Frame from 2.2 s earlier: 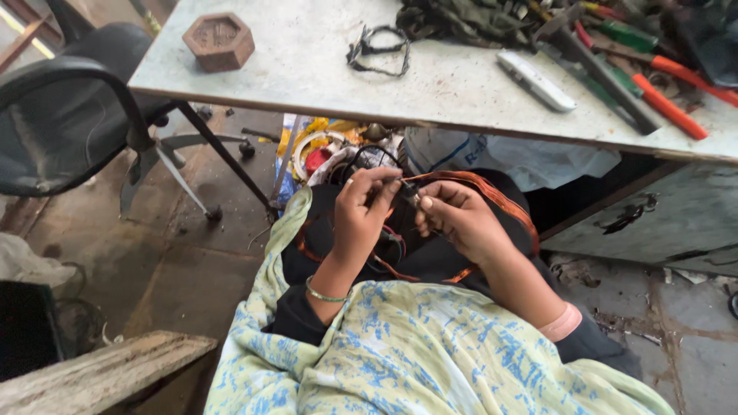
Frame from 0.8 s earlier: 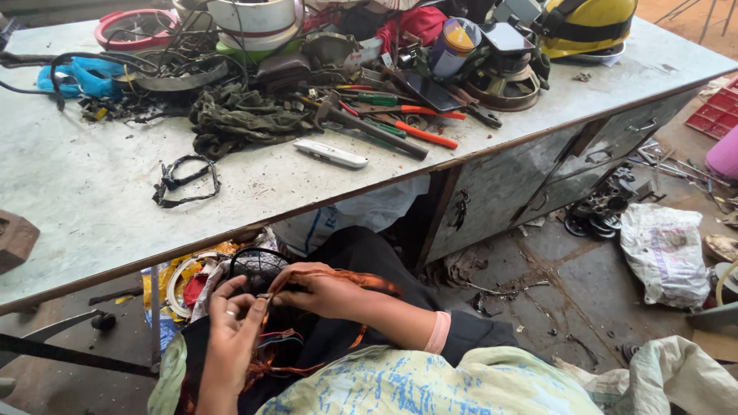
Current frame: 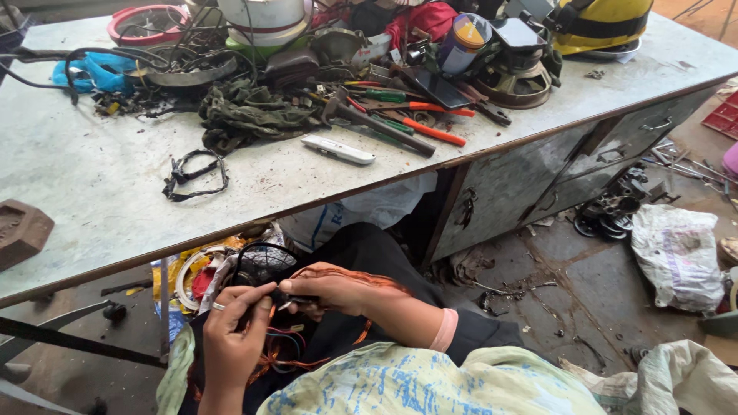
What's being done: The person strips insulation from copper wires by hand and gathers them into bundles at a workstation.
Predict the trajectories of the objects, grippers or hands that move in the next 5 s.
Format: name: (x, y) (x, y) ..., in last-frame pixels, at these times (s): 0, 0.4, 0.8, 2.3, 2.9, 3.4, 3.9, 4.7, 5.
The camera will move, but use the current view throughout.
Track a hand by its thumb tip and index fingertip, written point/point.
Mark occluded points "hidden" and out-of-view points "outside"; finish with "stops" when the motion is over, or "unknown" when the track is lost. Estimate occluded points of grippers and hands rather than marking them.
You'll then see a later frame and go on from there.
copper wire bundle: (294, 294) (298, 289) (289, 293) (390, 262) (393, 261) (371, 256) (399, 264) (398, 279) (403, 280)
left hand: (270, 300)/(269, 284) (276, 301)/(265, 294) (257, 292)/(265, 291) (375, 261)/(374, 252) (382, 249)/(386, 248) (373, 247)/(378, 245) (390, 269)/(393, 255) (392, 258)/(396, 255) (400, 273)/(391, 277)
right hand: (285, 282)/(292, 308) (291, 277)/(295, 280) (284, 290)/(283, 281) (391, 272)/(389, 265) (393, 289)/(399, 285) (384, 299)/(388, 289) (408, 269)/(405, 243) (406, 283)/(400, 278) (413, 272)/(406, 269)

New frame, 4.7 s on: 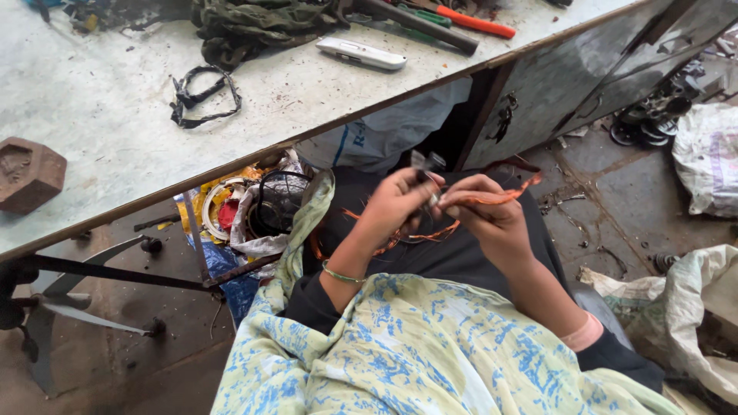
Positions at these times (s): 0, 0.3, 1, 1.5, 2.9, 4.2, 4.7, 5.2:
copper wire bundle: (441, 205) (446, 205) (443, 188) (453, 200) (442, 194) (445, 199) (422, 194) (436, 190)
left hand: (432, 183)/(436, 179) (441, 198)/(431, 203) (435, 190)/(437, 187) (433, 201)/(439, 186) (422, 184)/(424, 182) (443, 214)/(437, 213) (417, 180)/(418, 181) (428, 191)/(424, 186)
right hand: (450, 209)/(444, 204) (458, 197)/(450, 193) (441, 201)/(445, 187) (460, 185)/(447, 194) (454, 187)/(457, 182) (456, 182)/(453, 178) (422, 204)/(434, 205) (443, 213)/(438, 219)

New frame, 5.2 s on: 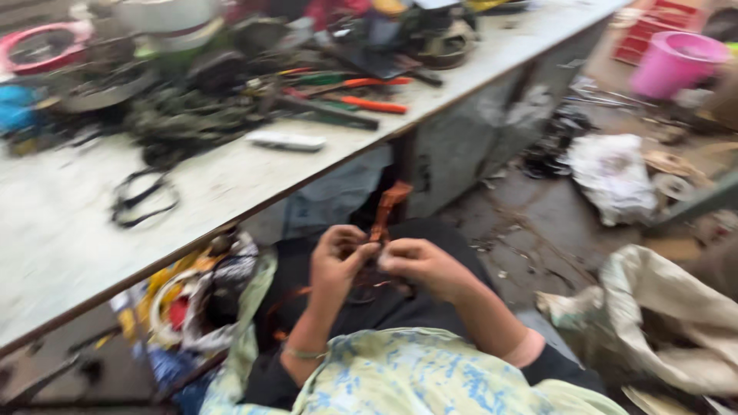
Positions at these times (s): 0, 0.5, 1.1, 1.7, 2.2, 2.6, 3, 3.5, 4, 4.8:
copper wire bundle: (376, 242) (370, 244) (365, 246) (378, 246) (369, 237) (364, 239) (366, 244) (361, 240) (336, 247) (321, 259)
strip of black insulation tape: hidden (370, 247) (365, 235) (401, 208) (402, 221) (383, 221) (388, 209) (376, 207) (390, 249) hidden
left hand: (369, 244)/(365, 240) (362, 245)/(364, 235) (346, 236)/(344, 237) (369, 251)/(376, 239) (357, 245)/(355, 228) (352, 238)/(353, 224) (355, 246)/(361, 237) (354, 244)/(355, 240) (326, 235)/(331, 231) (315, 261)/(295, 238)
right hand: (387, 262)/(383, 268) (435, 199)/(373, 227) (372, 244)/(360, 212) (391, 220)/(391, 210) (396, 226)/(392, 219) (403, 220)/(402, 202) (380, 245)/(376, 203) (376, 243)/(365, 224) (361, 263)/(354, 256) (335, 263)/(317, 210)

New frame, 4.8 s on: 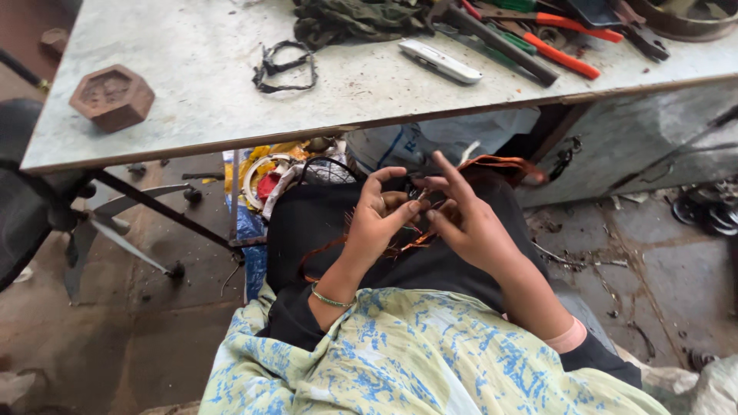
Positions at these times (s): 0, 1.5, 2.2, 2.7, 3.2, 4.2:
copper wire bundle: (422, 205) (306, 215) (290, 222) (351, 215) (388, 209) (471, 238)
strip of black insulation tape: hidden hidden (329, 258) (375, 250) (399, 242) (512, 233)
left hand: (415, 204)/(405, 174) (301, 232)/(295, 217) (306, 230)/(269, 193) (355, 222)/(353, 205) (378, 196)/(386, 201) (484, 222)/(489, 214)
right hand: (434, 215)/(442, 155) (320, 199)/(312, 195) (316, 223)/(280, 209) (367, 214)/(357, 201) (407, 203)/(396, 193) (501, 219)/(502, 204)

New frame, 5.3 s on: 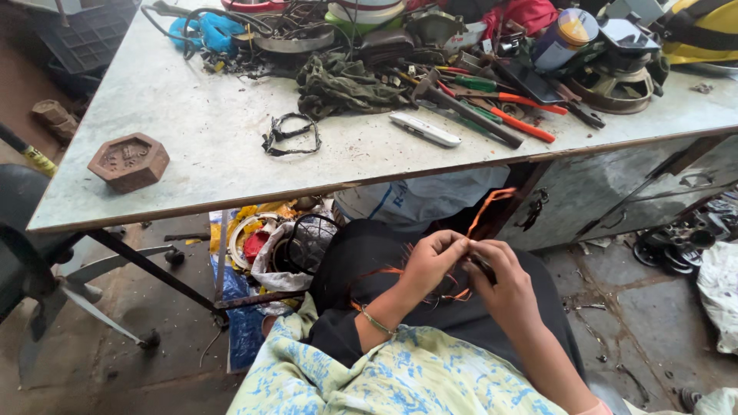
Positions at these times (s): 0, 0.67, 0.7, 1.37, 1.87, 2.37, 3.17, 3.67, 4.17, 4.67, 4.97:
copper wire bundle: (465, 248) (471, 273) (472, 272) (472, 260) (449, 243) (404, 234) (360, 268) (301, 258) (324, 260) (326, 259) (355, 252)
strip of black insulation tape: (482, 267) (495, 263) (496, 263) (510, 258) (477, 224) (420, 250) (381, 228) (400, 191) hidden hidden hidden
left hand: (464, 241)/(471, 246) (475, 258)/(479, 263) (475, 256)/(481, 262) (469, 252)/(467, 252) (444, 236)/(448, 243) (404, 229)/(400, 225) (362, 265)/(361, 265) (291, 255)/(301, 255) (316, 263)/(328, 265) (335, 267)/(331, 266) (350, 263)/(358, 256)
right hand: (468, 267)/(475, 247) (495, 271)/(489, 256) (498, 268)/(491, 253) (525, 251)/(530, 240) (454, 269)/(462, 243) (435, 266)/(428, 248) (393, 218)/(390, 208) (421, 190)/(416, 177) (343, 273)/(322, 237) (350, 277)/(330, 263) (385, 249)/(378, 235)

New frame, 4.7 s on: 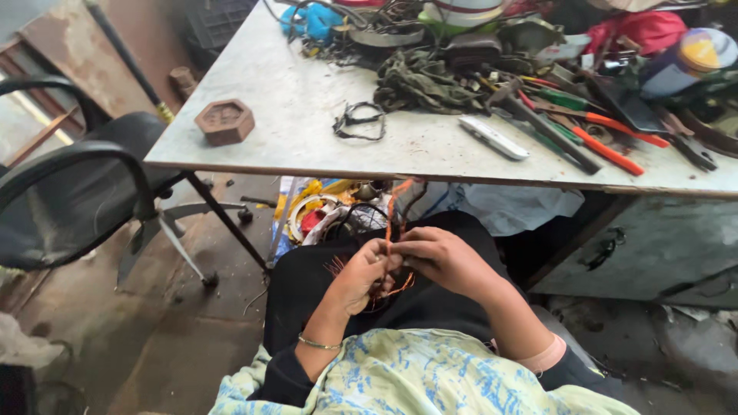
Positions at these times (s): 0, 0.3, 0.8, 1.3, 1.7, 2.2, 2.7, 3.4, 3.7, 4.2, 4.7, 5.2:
copper wire bundle: (389, 244) (417, 245) (434, 253) (482, 268) (538, 304) (558, 306) (540, 295) (518, 267) (501, 261) (443, 255) (403, 263) (378, 259)
left hand: (395, 255)/(391, 253) (410, 255)/(418, 251) (435, 254)/(434, 243) (480, 277)/(486, 273) (512, 310)/(518, 309) (536, 308)/(542, 301) (528, 299)/(528, 290) (494, 275)/(492, 255) (478, 266)/(484, 260) (438, 273)/(433, 232) (399, 266)/(406, 259) (379, 259)/(386, 234)
right hand: (407, 266)/(393, 248) (448, 250)/(444, 235) (511, 279)/(510, 268) (598, 272)/(609, 253) (533, 299)/(517, 286) (572, 300)/(557, 291) (545, 304)/(545, 293) (561, 263)/(557, 254) (546, 250)/(539, 242) (473, 244)/(458, 238) (416, 265)/(409, 239) (421, 226)/(414, 218)

